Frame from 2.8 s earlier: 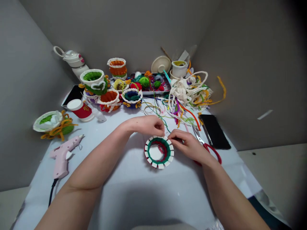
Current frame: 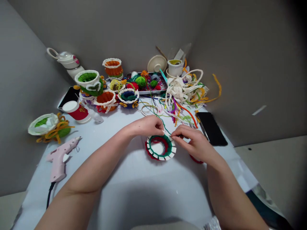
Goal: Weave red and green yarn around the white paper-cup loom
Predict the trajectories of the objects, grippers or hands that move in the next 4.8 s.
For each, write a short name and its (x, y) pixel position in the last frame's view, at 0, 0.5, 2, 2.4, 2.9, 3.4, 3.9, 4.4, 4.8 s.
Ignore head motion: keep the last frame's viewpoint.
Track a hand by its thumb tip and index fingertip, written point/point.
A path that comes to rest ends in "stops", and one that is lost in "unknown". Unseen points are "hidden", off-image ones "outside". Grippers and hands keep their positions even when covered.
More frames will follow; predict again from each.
left hand: (162, 134)/(161, 134) (159, 135)/(158, 135) (156, 130)/(156, 132) (159, 132)/(158, 132) (164, 132)/(161, 132) (162, 131)/(160, 132) (159, 132)/(158, 132) (164, 133)/(163, 134) (163, 132)/(161, 133)

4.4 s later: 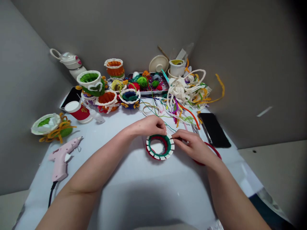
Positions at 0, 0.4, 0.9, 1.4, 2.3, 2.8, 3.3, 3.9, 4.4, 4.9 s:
white paper-cup loom with red and green weaving: (160, 146) (160, 146) (161, 147) (161, 148) (159, 147) (156, 151) (151, 154) (151, 155) (151, 154) (153, 152)
green yarn: (170, 128) (171, 128) (170, 127) (171, 127) (170, 127) (172, 130) (162, 83) (160, 40) (168, 95) (167, 104)
left hand: (166, 134)/(164, 135) (164, 133)/(163, 134) (160, 133)/(158, 135) (165, 136)/(163, 137) (159, 134)/(158, 135) (163, 140)/(163, 141) (157, 143)/(157, 144) (157, 143)/(156, 143) (157, 143)/(156, 143) (157, 140)/(156, 140)
right hand: (174, 140)/(171, 141) (177, 142)/(175, 142) (175, 142)/(173, 144) (175, 140)/(172, 141) (173, 142)/(170, 145) (171, 123)/(169, 125) (138, 15)/(138, 47) outside unknown

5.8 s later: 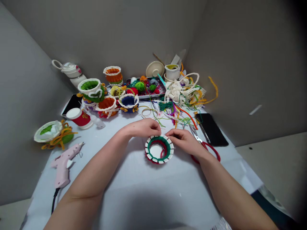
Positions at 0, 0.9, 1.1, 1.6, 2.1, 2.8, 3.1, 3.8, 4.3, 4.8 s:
white paper-cup loom with red and green weaving: (159, 149) (159, 149) (160, 149) (162, 150) (163, 152) (164, 152) (164, 152) (167, 154) (166, 152) (166, 151)
green yarn: (167, 134) (170, 136) (169, 139) (172, 138) (171, 137) (173, 139) (174, 141) (173, 137) (175, 141) (176, 142)
left hand: (160, 135)/(159, 138) (164, 137)/(164, 138) (164, 136)/(163, 138) (162, 136)/(161, 137) (166, 139)/(164, 139) (169, 139)/(167, 139) (169, 138)/(166, 139) (172, 142)/(169, 141) (169, 139)/(166, 139) (167, 138)/(164, 138)
right hand: (167, 138)/(165, 139) (173, 138)/(172, 141) (173, 141)/(171, 144) (175, 143)/(172, 145) (173, 140)/(170, 143) (178, 141)/(176, 143) (179, 143)/(177, 145) (173, 142)/(172, 145) (180, 142)/(179, 144) (181, 143)/(181, 146)

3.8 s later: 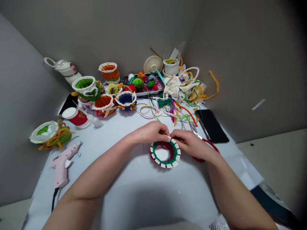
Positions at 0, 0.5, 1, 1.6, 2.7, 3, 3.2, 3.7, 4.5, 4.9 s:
white paper-cup loom with red and green weaving: (165, 153) (164, 151) (164, 150) (165, 150) (164, 148) stops
left hand: (170, 140)/(168, 139) (167, 137)/(164, 137) (166, 137)/(162, 136) (168, 136)/(166, 135) (166, 134)/(163, 136) (165, 133)/(162, 136) (164, 134)/(161, 136) (163, 133)/(161, 136) (166, 134)/(164, 135) (165, 133)/(163, 135)
right hand: (172, 140)/(170, 143) (178, 140)/(177, 143) (179, 141)/(179, 144) (174, 141)/(172, 143) (178, 140)/(176, 141) (181, 140)/(179, 142) (180, 142)/(179, 145) (181, 141)/(176, 144) (178, 138)/(174, 140) (178, 139)/(176, 140)

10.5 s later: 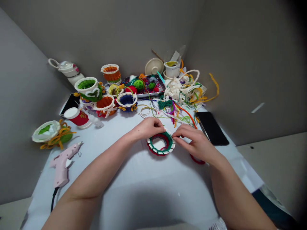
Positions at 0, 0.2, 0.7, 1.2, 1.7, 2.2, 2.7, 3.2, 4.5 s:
right hand: (176, 138)/(174, 140) (179, 138)/(177, 141) (173, 139)/(171, 141) (179, 138)/(176, 140) (176, 136)/(175, 139) (182, 141)/(180, 143) (175, 140)/(173, 143) (178, 140)/(174, 141) (179, 141)/(178, 144)

